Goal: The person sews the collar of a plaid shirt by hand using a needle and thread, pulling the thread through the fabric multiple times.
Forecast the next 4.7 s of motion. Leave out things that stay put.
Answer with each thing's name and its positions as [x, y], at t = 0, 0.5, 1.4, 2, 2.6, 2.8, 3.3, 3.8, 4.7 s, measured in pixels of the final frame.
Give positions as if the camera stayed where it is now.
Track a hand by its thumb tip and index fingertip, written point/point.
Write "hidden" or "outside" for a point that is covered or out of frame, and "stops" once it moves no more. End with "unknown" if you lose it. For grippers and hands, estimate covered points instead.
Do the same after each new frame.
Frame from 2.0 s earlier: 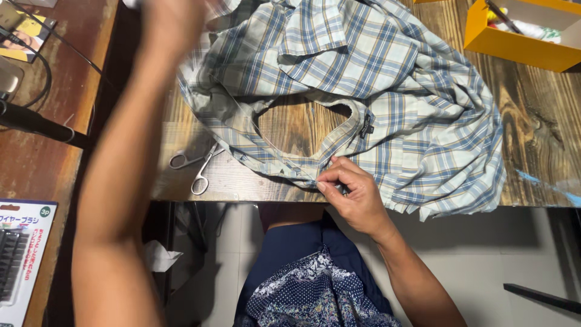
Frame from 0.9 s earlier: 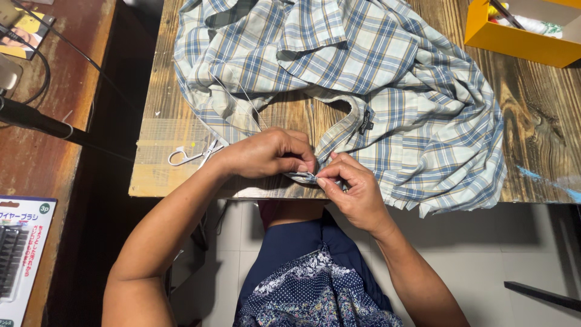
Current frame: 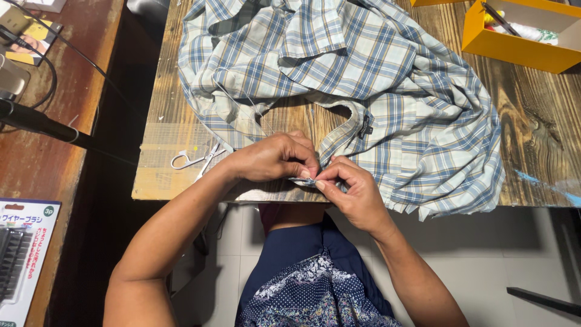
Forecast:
sewing needle with white thread: [311, 178] [312, 178] [313, 179] [318, 180] [310, 181] [316, 176] [143, 241] [307, 192] [50, 280]
left hand: [309, 180]/[313, 176] [309, 183]/[313, 176] [309, 180]/[308, 176] [311, 205]/[313, 178] [302, 183]/[303, 175] [315, 194]/[311, 177] [113, 235]/[115, 240] [307, 201]/[303, 196] [44, 279]/[37, 287]

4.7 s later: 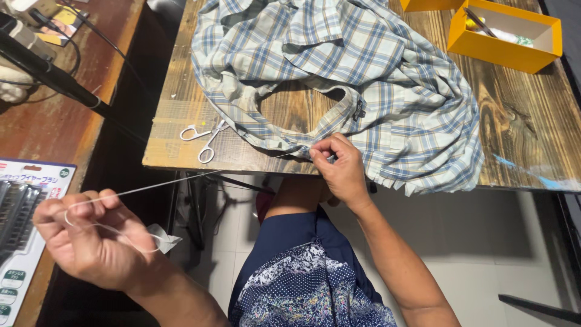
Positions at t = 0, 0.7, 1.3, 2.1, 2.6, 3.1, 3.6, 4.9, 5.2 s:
sewing needle with white thread: [77, 205] [310, 160] [309, 156] [304, 158] [306, 159] [307, 159] [304, 158] [263, 44] [247, 24]
left hand: [72, 203]/[66, 210] [305, 165]/[306, 157] [303, 161]/[305, 153] [301, 162]/[300, 159] [301, 164]/[301, 160] [304, 162]/[303, 158] [303, 160]/[301, 160] [245, 23]/[256, 26] [233, 2]/[247, 7]

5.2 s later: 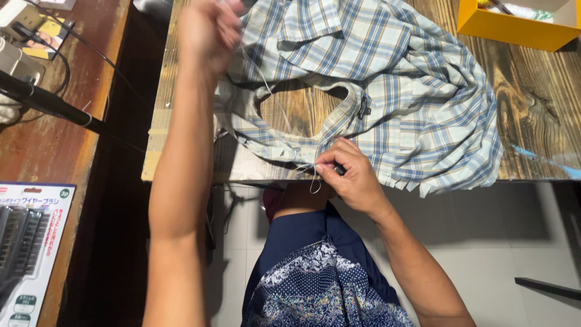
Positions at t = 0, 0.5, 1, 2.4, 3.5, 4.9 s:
sewing needle with white thread: [236, 23] [310, 161] [303, 138] [312, 152] [312, 162] [312, 163]
left hand: [219, 0]/[234, 4] [313, 155]/[309, 150] [306, 127]/[305, 124] [308, 147]/[311, 142] [311, 160]/[311, 157] [310, 163]/[310, 159]

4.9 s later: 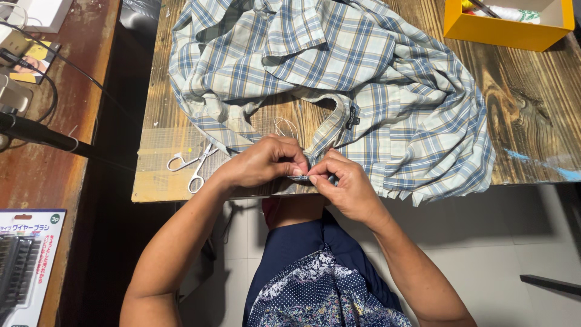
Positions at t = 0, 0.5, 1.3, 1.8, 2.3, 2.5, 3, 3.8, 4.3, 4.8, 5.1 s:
sewing needle with white thread: [304, 174] [304, 170] [257, 206] [113, 314] [304, 184] [306, 184] [305, 181] [298, 179] [300, 181] stops
left hand: [302, 174]/[302, 170] [300, 169]/[306, 164] [255, 210]/[251, 199] [141, 266]/[145, 265] [302, 195]/[299, 188] [305, 197]/[304, 194] [306, 187]/[304, 185] [296, 178]/[293, 173] [297, 180]/[294, 175] [297, 181]/[294, 175] [299, 176]/[301, 167]
right hand: [312, 179]/[313, 178] [311, 177]/[312, 176] [311, 174]/[313, 173] [309, 172]/[308, 169] [309, 173]/[311, 170] [308, 173]/[310, 171] [308, 174]/[309, 171] [318, 167]/[310, 158] [312, 187]/[314, 172] [309, 187]/[313, 179] [310, 184]/[313, 179]

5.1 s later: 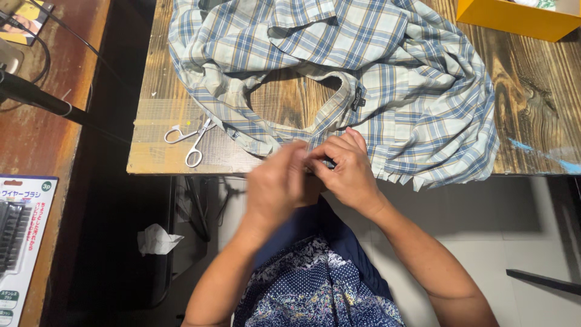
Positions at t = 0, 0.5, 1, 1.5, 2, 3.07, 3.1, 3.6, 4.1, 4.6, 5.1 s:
blue and white plaid shirt: [345, 80] [343, 80] [346, 78] [326, 101] [309, 137] [364, 161] [366, 160] [368, 137] [347, 113] stops
sewing needle with white thread: [305, 156] [303, 231] [282, 213] [288, 228] [311, 243] [294, 240] [295, 238] [306, 234] [303, 194] [306, 195] [307, 196]
left hand: [302, 152]/[304, 144] [464, 288]/[463, 285] [437, 325]/[422, 307] [427, 278]/[435, 273] [353, 265]/[338, 231] [318, 254]/[313, 255] [318, 252]/[312, 254] [299, 237]/[300, 231] [299, 209]/[300, 196] stops
right hand: [311, 164]/[314, 159] [319, 176]/[317, 169] [317, 172]/[317, 167] [292, 171]/[290, 160] [259, 184]/[260, 174] [315, 198]/[314, 184] [316, 198]/[315, 184] [330, 203]/[325, 193] [327, 197]/[328, 184] [316, 195]/[319, 192] [317, 196]/[320, 193]

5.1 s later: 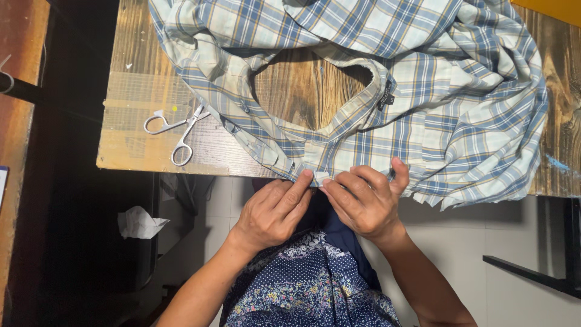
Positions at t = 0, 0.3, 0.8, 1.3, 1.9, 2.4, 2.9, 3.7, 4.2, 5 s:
sewing needle with white thread: [314, 186] [319, 187] [318, 190] [323, 187] [321, 184] [322, 182] [287, 183] [309, 182] [316, 185] [316, 178]
left hand: [306, 196]/[306, 187] [307, 210]/[311, 199] [307, 207]/[314, 194] [309, 197]/[317, 179] [315, 194]/[317, 176] [316, 195]/[318, 179] [267, 191]/[278, 177] [302, 182]/[311, 168] [309, 189]/[316, 177] [311, 179]/[311, 169]

